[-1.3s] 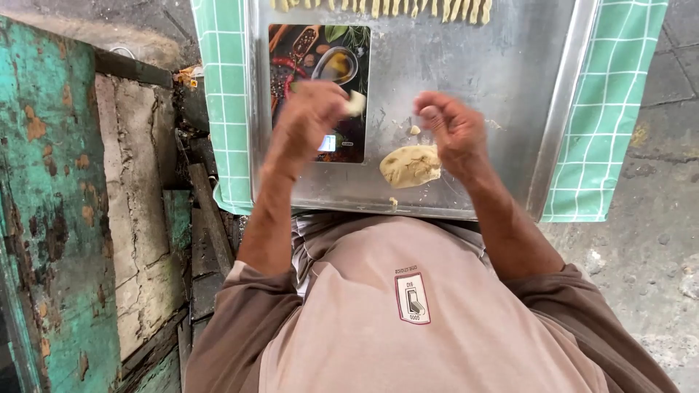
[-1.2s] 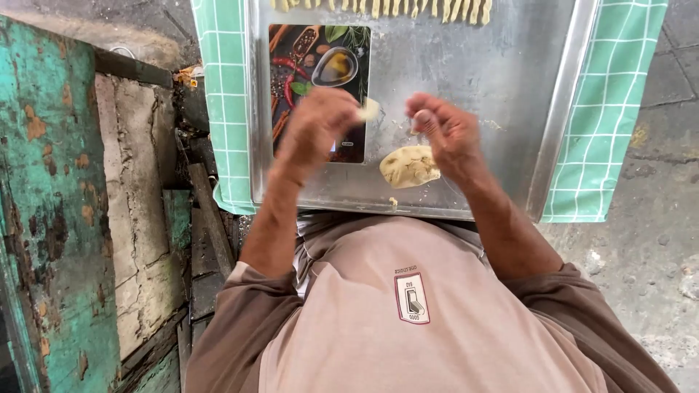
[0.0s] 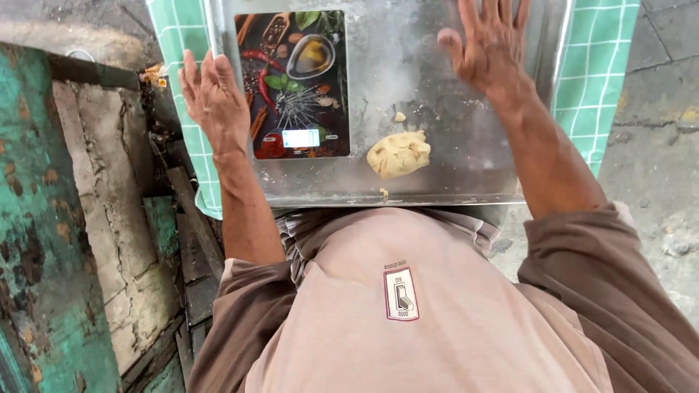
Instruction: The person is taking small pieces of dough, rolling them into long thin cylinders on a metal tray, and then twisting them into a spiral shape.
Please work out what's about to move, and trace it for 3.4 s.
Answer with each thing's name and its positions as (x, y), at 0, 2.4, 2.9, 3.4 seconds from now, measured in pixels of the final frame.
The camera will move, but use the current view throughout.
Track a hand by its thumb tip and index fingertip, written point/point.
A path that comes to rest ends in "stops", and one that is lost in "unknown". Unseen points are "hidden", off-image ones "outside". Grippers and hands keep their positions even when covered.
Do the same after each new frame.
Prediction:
right hand: (438, 47)/outside (445, 111)/(464, 61) (446, 89)/(461, 32) unknown

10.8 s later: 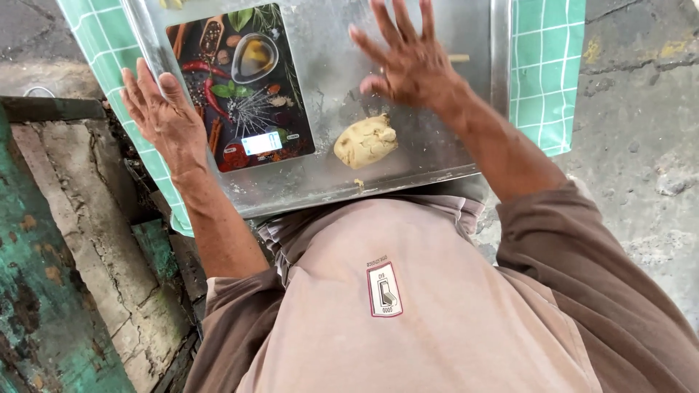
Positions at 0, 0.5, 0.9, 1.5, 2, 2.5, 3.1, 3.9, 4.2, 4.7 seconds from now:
small dough piece shaped into a twist: (428, 62) (424, 40) (423, 51) (422, 74) (433, 60) (425, 36) (412, 55) (413, 63) (402, 68) (392, 87)
left hand: (168, 85)/(139, 62) (169, 88)/(142, 63) (170, 89)/(141, 66) (167, 92)/(138, 66) (168, 91)/(135, 65) (200, 78)/(179, 50) (392, 54)/(388, 56) (397, 84)/(406, 61) (388, 80)/(392, 63) (380, 94)/(381, 78)

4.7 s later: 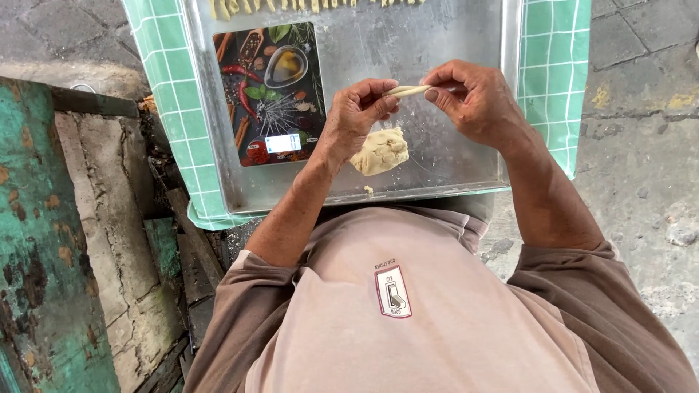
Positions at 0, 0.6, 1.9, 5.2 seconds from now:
small dough piece shaped into a twist: (407, 91) (401, 99) (416, 81) outside
left hand: (396, 100)/(398, 87) (383, 108)/(388, 95) (399, 105)/(396, 92) (450, 37)/(434, 15)
right hand: (425, 94)/(425, 85) (418, 100)/(412, 87) (437, 64)/(438, 66) unknown

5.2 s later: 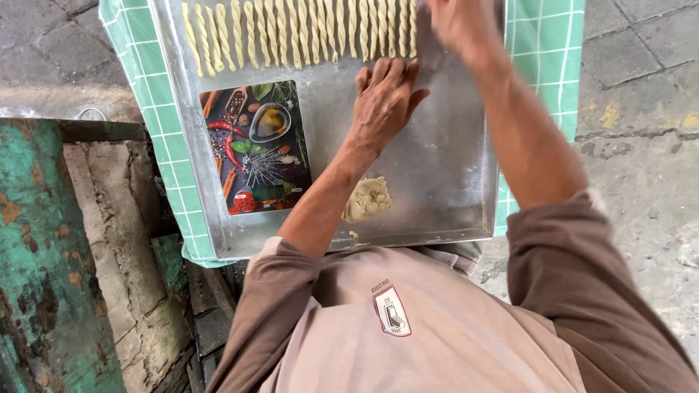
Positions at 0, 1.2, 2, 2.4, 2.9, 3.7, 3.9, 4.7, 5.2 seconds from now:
small dough piece: hidden hidden hidden (393, 191) (265, 145) (264, 161) (264, 161) (264, 161) (293, 161)
left hand: (427, 91)/(410, 70) (370, 213)/(364, 191) (376, 207)/(374, 187) (384, 215)/(377, 180) (267, 147)/(265, 147) (184, 167)/(192, 147) (253, 167)/(220, 132) (204, 179)/(184, 140) (297, 169)/(292, 161)

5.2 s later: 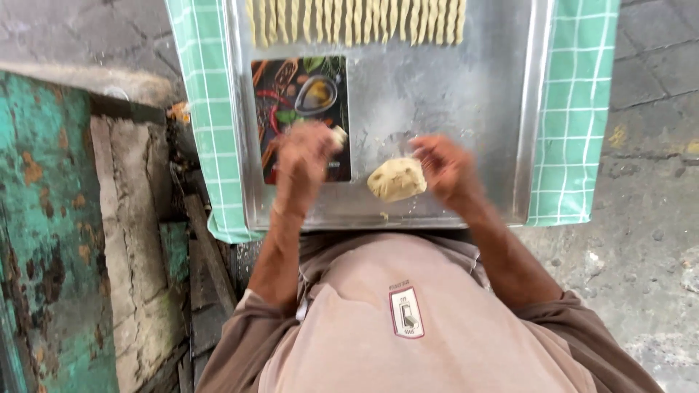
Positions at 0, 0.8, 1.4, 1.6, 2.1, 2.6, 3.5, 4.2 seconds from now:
small dough piece: (339, 135) (395, 171) (409, 172) (404, 172) (409, 189) (408, 182) hidden hidden
left hand: (340, 145)/(335, 138) (401, 172)/(392, 172) (412, 182)/(411, 176) (408, 181)/(395, 166) (407, 188)/(409, 189) (407, 182)/(406, 181) (244, 100)/(225, 88) (256, 107)/(231, 100)
right hand: (415, 153)/(412, 149) (399, 177)/(393, 170) (416, 177)/(410, 166) (408, 182)/(401, 166) (410, 197)/(414, 176) (409, 186)/(412, 175) (452, 148)/(457, 124) (425, 162)/(435, 115)

